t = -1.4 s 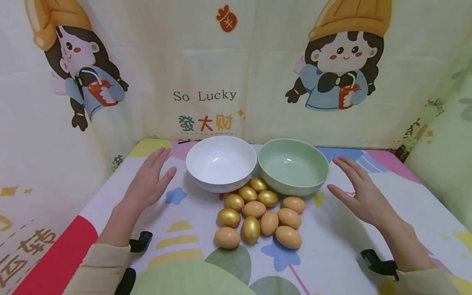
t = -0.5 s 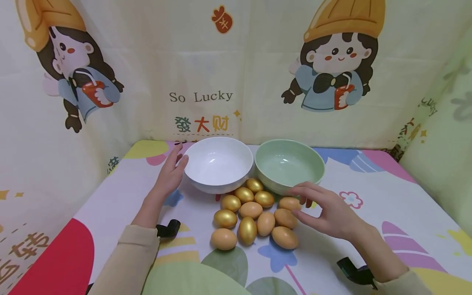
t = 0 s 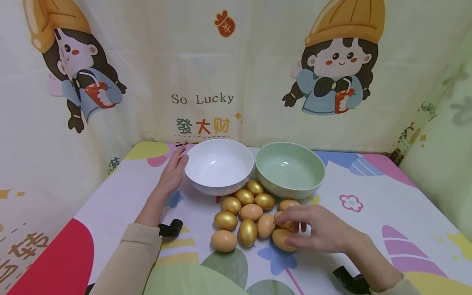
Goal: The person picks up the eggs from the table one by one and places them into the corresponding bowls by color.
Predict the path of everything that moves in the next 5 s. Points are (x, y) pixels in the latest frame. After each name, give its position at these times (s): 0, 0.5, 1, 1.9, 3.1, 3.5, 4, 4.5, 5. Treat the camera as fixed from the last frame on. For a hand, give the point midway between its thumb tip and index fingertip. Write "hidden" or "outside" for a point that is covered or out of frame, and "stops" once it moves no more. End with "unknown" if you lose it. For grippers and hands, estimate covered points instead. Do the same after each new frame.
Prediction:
brown egg: (284, 239) (281, 248) (280, 251) (268, 202) (237, 160) (230, 156) (223, 164) (219, 173) (220, 176)
right hand: (281, 236) (277, 249) (274, 254) (266, 205) (233, 160) (226, 157) (219, 165) (216, 174) (216, 179)

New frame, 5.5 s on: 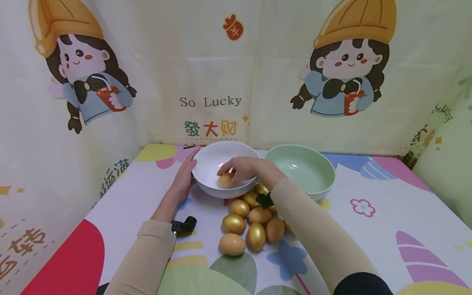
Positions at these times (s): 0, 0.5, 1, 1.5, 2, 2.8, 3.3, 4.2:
brown egg: (232, 244) (232, 244) (232, 244) (232, 244) (232, 244) (232, 243) (232, 247) (233, 221)
right hand: (223, 181) (221, 171) (221, 182) (221, 207) (224, 235) (227, 246) (227, 255) (230, 224)

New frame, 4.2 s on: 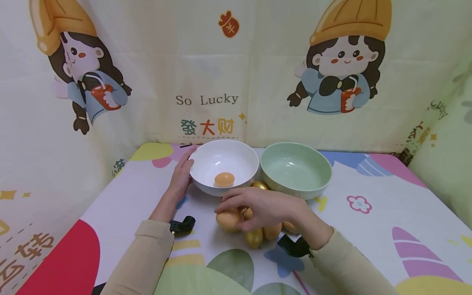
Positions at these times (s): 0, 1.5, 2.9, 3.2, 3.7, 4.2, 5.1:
brown egg: (229, 220) (224, 175) (224, 175) (224, 175) (226, 180) stops
right hand: (227, 223) (222, 177) (221, 178) (221, 178) (222, 174) (230, 167) (241, 175)

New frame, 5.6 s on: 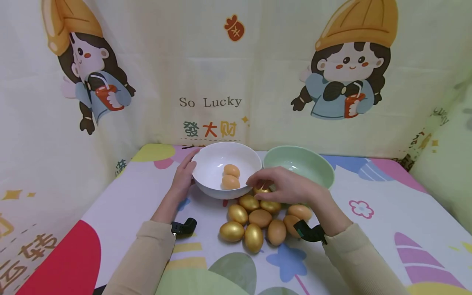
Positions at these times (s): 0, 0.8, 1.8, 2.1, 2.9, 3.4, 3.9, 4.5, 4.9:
brown egg: (260, 218) (260, 218) (260, 218) (258, 220) (259, 219) (259, 219) (259, 219) (256, 212) (256, 207)
right hand: (252, 193) (256, 206) (256, 215) (256, 218) (255, 223) (256, 224) (256, 222) (253, 217) (254, 212)

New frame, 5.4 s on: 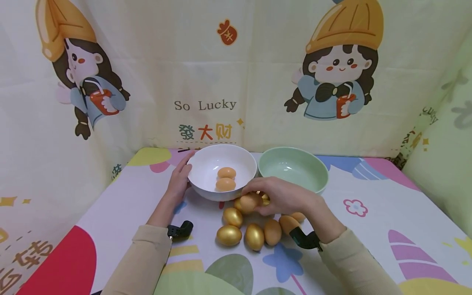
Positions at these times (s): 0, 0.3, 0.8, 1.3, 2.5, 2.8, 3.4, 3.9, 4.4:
brown egg: (251, 202) (249, 196) (243, 180) (237, 172) (226, 178) (226, 179) (226, 181) (230, 182) (230, 182)
right hand: (248, 206) (247, 200) (240, 185) (233, 175) (225, 179) (224, 182) (225, 179) (231, 173) (245, 182)

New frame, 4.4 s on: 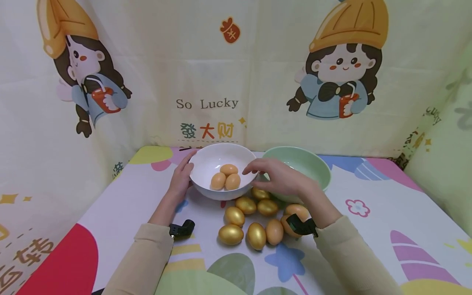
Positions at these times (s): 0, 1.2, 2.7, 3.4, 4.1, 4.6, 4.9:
brown egg: (274, 232) (275, 232) (268, 220) (260, 202) (242, 176) (230, 172) (228, 173)
right hand: (247, 181) (268, 228) (268, 225) (258, 207) (240, 180) (228, 174) (225, 174)

